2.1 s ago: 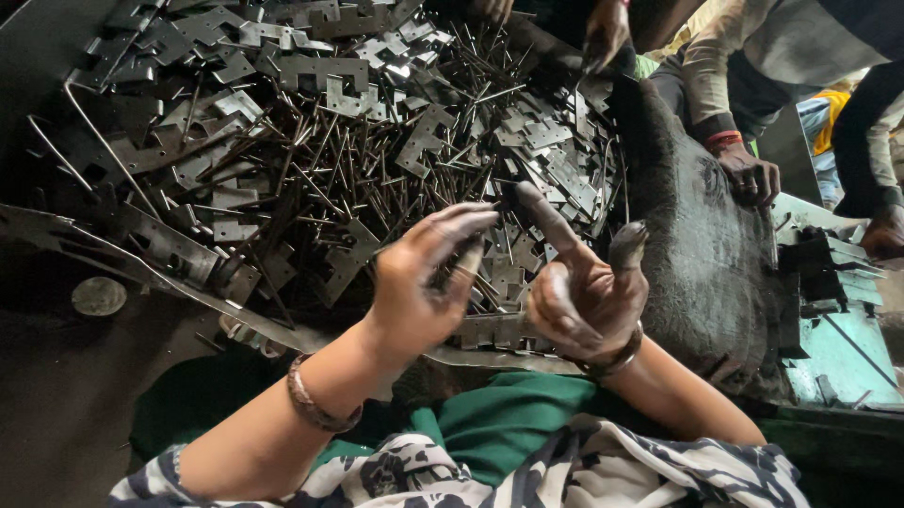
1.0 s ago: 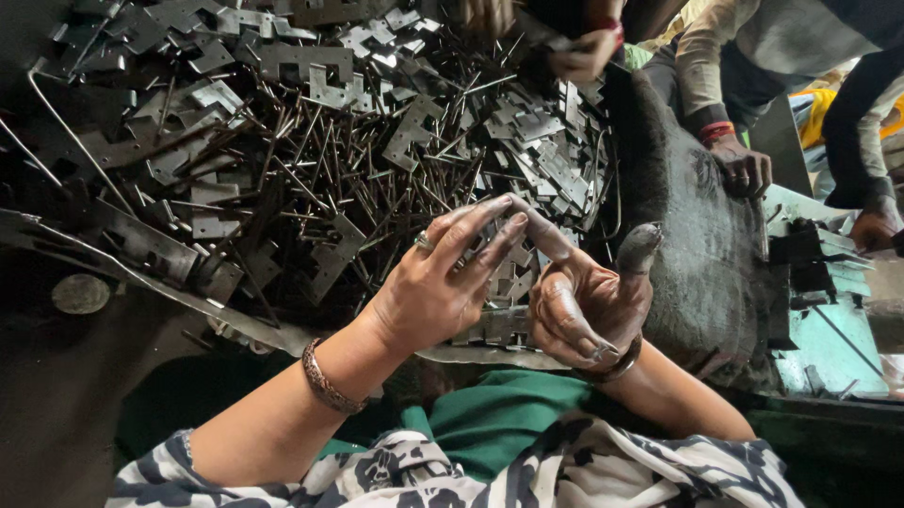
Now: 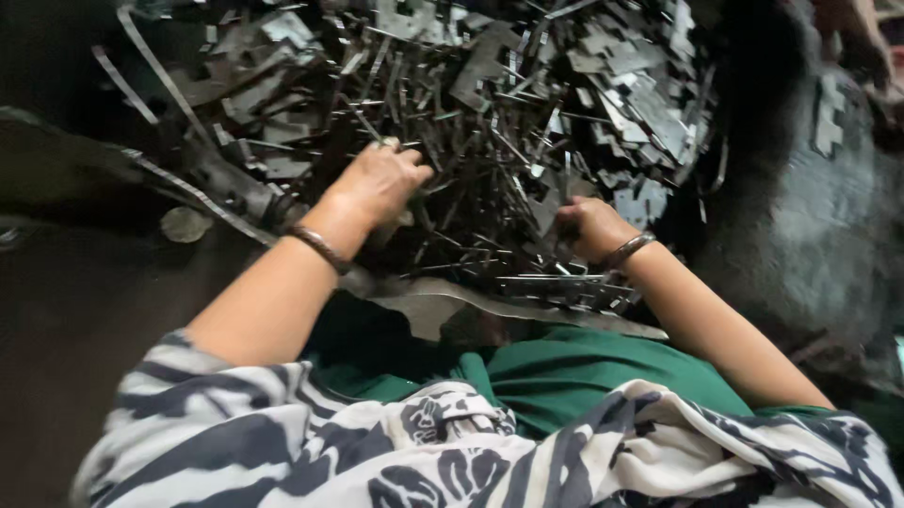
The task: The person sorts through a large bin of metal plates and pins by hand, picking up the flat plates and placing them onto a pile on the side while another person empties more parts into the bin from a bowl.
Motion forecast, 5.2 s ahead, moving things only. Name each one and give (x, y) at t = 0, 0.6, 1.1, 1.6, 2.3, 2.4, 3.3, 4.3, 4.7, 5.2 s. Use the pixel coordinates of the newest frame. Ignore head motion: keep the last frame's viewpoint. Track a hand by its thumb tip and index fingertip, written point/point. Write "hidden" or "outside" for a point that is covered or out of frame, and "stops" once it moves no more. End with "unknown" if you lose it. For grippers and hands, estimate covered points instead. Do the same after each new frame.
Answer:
notched metal hinge plate: (388, 205) (415, 74) (502, 126) (519, 207) (815, 187) (827, 192) (807, 227) hidden hidden hidden
notched metal hinge plate: (551, 202) (570, 209) (600, 197) (536, 210) (824, 188) (835, 194) (816, 232) hidden hidden hidden
notched metal hinge plate: (226, 181) (226, 181) (226, 181) (226, 175) (226, 171) (245, 169) (355, 77) (535, 171) (719, 186) (777, 193)
notched metal hinge plate: hidden hidden hidden hidden (559, 208) (559, 208) (556, 199) (537, 173) (679, 201) (793, 221)
left hand: (405, 209)/(421, 179) (393, 128)/(386, 62) (476, 145)/(471, 130) (520, 178)/(542, 174) (281, 223)/(262, 203) (282, 216)/(267, 208) (305, 54)/(325, 62) (487, 146)/(517, 140) (531, 238)/(531, 178) (484, 216)/(490, 195)
right hand: (577, 235)/(565, 219) (604, 254)/(596, 222) (610, 210)/(605, 181) (553, 224)/(549, 158) (795, 216)/(853, 181) (783, 209)/(826, 180) (559, 218)/(573, 185) (542, 214)/(550, 153) (682, 210)/(665, 169) (702, 209)/(734, 175)

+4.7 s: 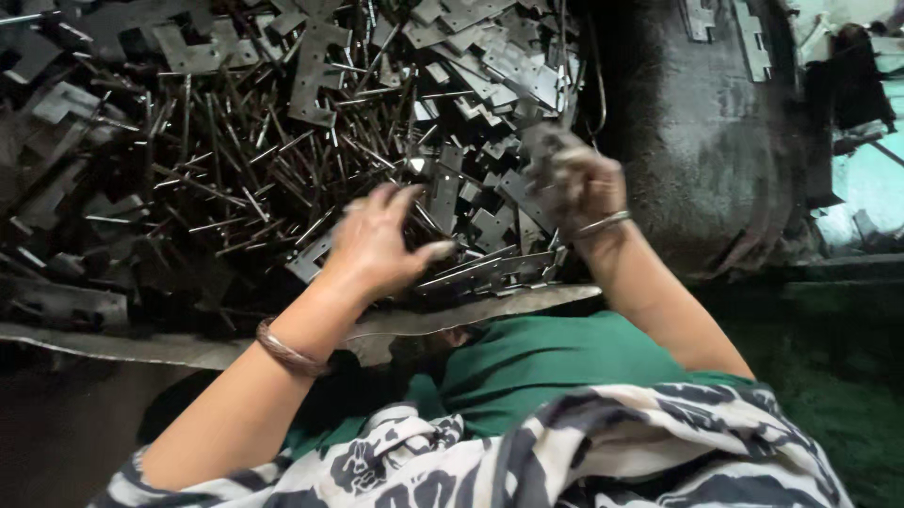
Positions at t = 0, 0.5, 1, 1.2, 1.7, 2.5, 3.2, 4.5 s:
notched metal hinge plate: (548, 158) (638, 128) hidden hidden hidden hidden hidden hidden
notched metal hinge plate: (554, 162) (672, 144) (681, 148) (681, 148) (681, 148) hidden hidden hidden
notched metal hinge plate: (314, 257) (319, 237) (324, 218) (246, 195) (364, 153) (372, 197) (635, 116) (668, 125)
notched metal hinge plate: hidden hidden (508, 211) (514, 202) (518, 215) (404, 203) (642, 118) (673, 126)
notched metal hinge plate: hidden hidden hidden hidden hidden hidden (180, 239) (112, 247)
notched metal hinge plate: hidden hidden hidden hidden hidden hidden (545, 190) (509, 164)
left hand: (432, 241)/(411, 181) (386, 229)/(386, 206) (332, 221)/(344, 207) (276, 199)/(264, 142) (361, 163)/(372, 142) (448, 183)/(421, 157) (205, 245)/(196, 223) (138, 190)/(144, 176)
right hand: (566, 167)/(540, 129) (599, 151)/(616, 109) (518, 220)/(506, 197) (528, 204)/(517, 160) (534, 219)/(525, 199) (471, 201)/(454, 143) (610, 141)/(618, 117) (532, 159)/(522, 122)

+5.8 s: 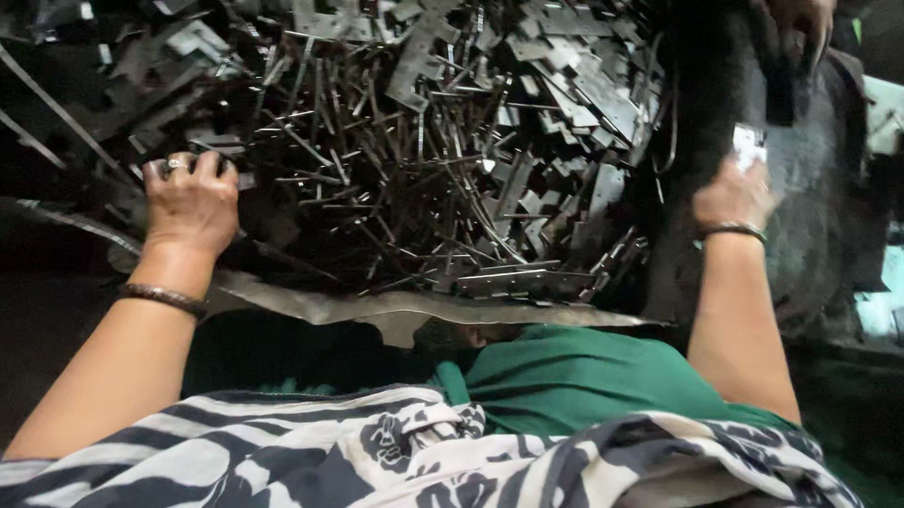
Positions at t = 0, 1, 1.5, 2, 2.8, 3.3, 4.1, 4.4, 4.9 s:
notched metal hinge plate: (746, 148) (766, 176) stops
notched metal hinge plate: (754, 151) (776, 179) stops
notched metal hinge plate: (212, 169) (279, 135) (411, 189) (388, 145) (509, 183) (782, 107) (781, 59) hidden hidden
notched metal hinge plate: hidden (542, 185) (612, 144) (577, 184) (517, 189) (788, 108) (802, 70) hidden hidden
notched metal hinge plate: hidden hidden hidden hidden hidden hidden (445, 210) (478, 184) (490, 193)
notched metal hinge plate: hidden hidden hidden hidden hidden hidden (577, 177) (569, 165) (524, 182)
left hand: (226, 190)/(226, 180) (270, 96)/(280, 92) (391, 199)/(394, 172) (408, 158)/(400, 135) (231, 240)/(225, 237) (327, 235)/(301, 220) (453, 210)/(469, 185) (469, 192)/(478, 180) (474, 168)/(500, 159)
right hand: (713, 183)/(742, 147) (542, 178)/(535, 155) (596, 147)/(587, 135) (572, 161)/(567, 154) (553, 191)/(523, 162) (742, 158)/(783, 110) (575, 188)/(589, 161) (591, 160)/(592, 130) (530, 208)/(532, 137)

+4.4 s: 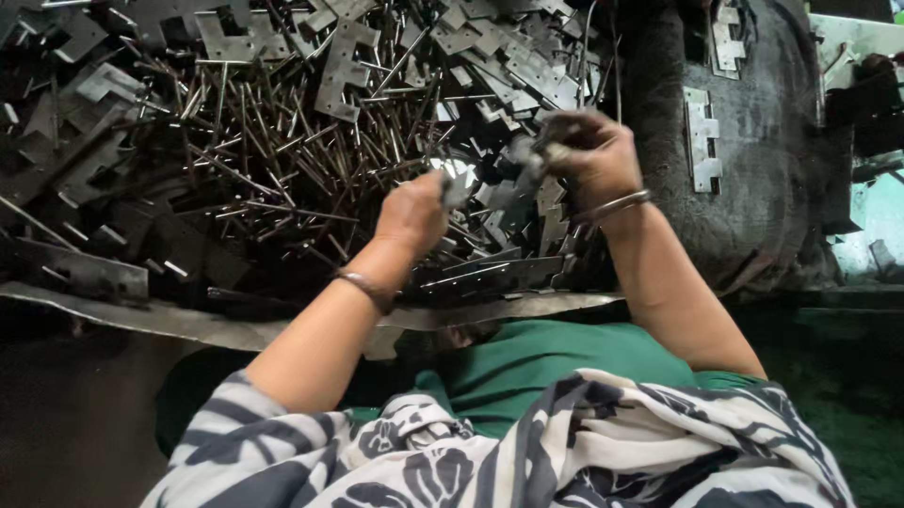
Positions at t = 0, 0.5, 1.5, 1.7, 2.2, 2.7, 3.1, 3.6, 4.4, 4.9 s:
notched metal hinge plate: (530, 158) (482, 181) hidden hidden hidden hidden hidden hidden hidden hidden
notched metal hinge plate: hidden hidden (249, 259) (249, 259) (249, 259) (272, 272) (263, 279) (113, 229) (398, 203) (778, 66)
notched metal hinge plate: hidden hidden hidden hidden hidden (490, 164) (533, 107) (476, 142) (396, 190) (785, 66)
left hand: (436, 195)/(444, 183) (435, 172)/(459, 160) (199, 273)/(182, 263) (201, 271)/(184, 252) (247, 228)/(197, 220) (256, 283)/(229, 231) (256, 276)/(258, 255) (153, 248)/(140, 204) (371, 263)/(352, 223) (250, 276)/(235, 234)
right hand: (549, 150)/(547, 121) (493, 206)/(483, 136) (570, 168)/(556, 144) (515, 191)/(494, 169) (518, 206)/(490, 193) (512, 159)/(502, 151) (529, 90)/(506, 64) (437, 168)/(430, 167) (450, 199)/(428, 172) (758, 97)/(780, 63)

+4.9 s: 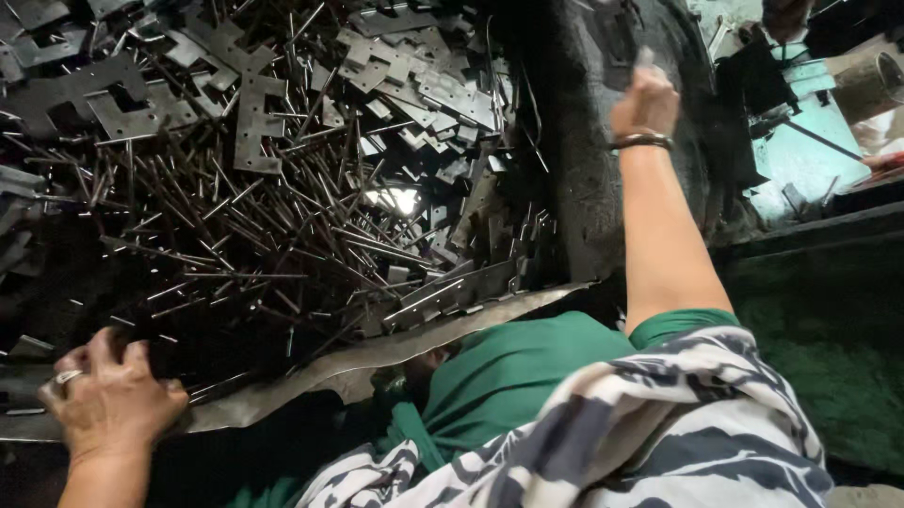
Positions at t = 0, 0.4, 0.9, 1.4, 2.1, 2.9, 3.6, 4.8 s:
notched metal hinge plate: (643, 63) (619, 47) hidden hidden hidden hidden hidden hidden
notched metal hinge plate: (648, 63) (624, 47) hidden hidden hidden hidden hidden hidden
notched metal hinge plate: hidden (96, 349) outside (180, 314) (118, 320) (300, 293) (629, 44) hidden
notched metal hinge plate: hidden hidden hidden (435, 177) (381, 218) (318, 277) (634, 49) hidden
left hand: (168, 383)/(140, 341) (99, 352)/(99, 330) outside (202, 307)/(201, 302) (145, 306)/(157, 286) (256, 273)/(273, 250) (188, 381)/(159, 342) (118, 323)/(90, 293)
right hand: (634, 92)/(644, 60) (541, 125)/(536, 116) (456, 250)/(433, 242) (453, 172)/(453, 160) (406, 235)/(388, 216) (357, 278)/(330, 258) (635, 101)/(648, 60) (443, 165)/(448, 151)

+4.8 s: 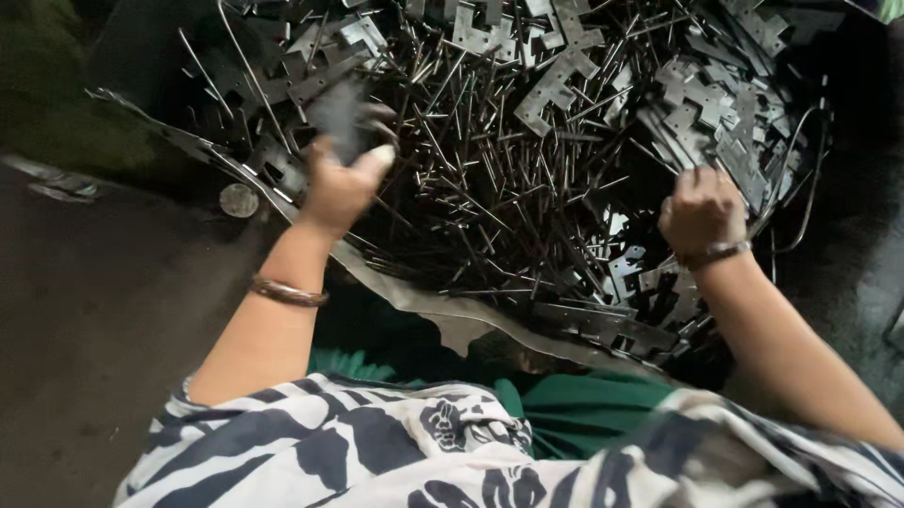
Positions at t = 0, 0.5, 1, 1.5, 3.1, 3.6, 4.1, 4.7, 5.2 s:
notched metal hinge plate: (339, 120) (409, 168) (357, 171) (524, 223) outside outside hidden hidden hidden
notched metal hinge plate: hidden (605, 260) (611, 257) (614, 170) outside outside hidden hidden hidden
notched metal hinge plate: hidden hidden hidden hidden hidden (315, 161) (436, 127) (459, 156) (532, 216)
notched metal hinge plate: hidden hidden hidden hidden hidden hidden (662, 125) (672, 236) (551, 224)
left hand: (387, 160)/(387, 127) (388, 177)/(394, 163) (354, 148)/(362, 142) (524, 218)/(556, 208) unknown
right hand: (675, 193)/(690, 183) (617, 246)/(620, 208) (603, 260)/(613, 221) (611, 225)/(598, 195) outside (646, 199)/(658, 151) (672, 176)/(664, 142) (691, 252)/(692, 223) (571, 257)/(560, 211)

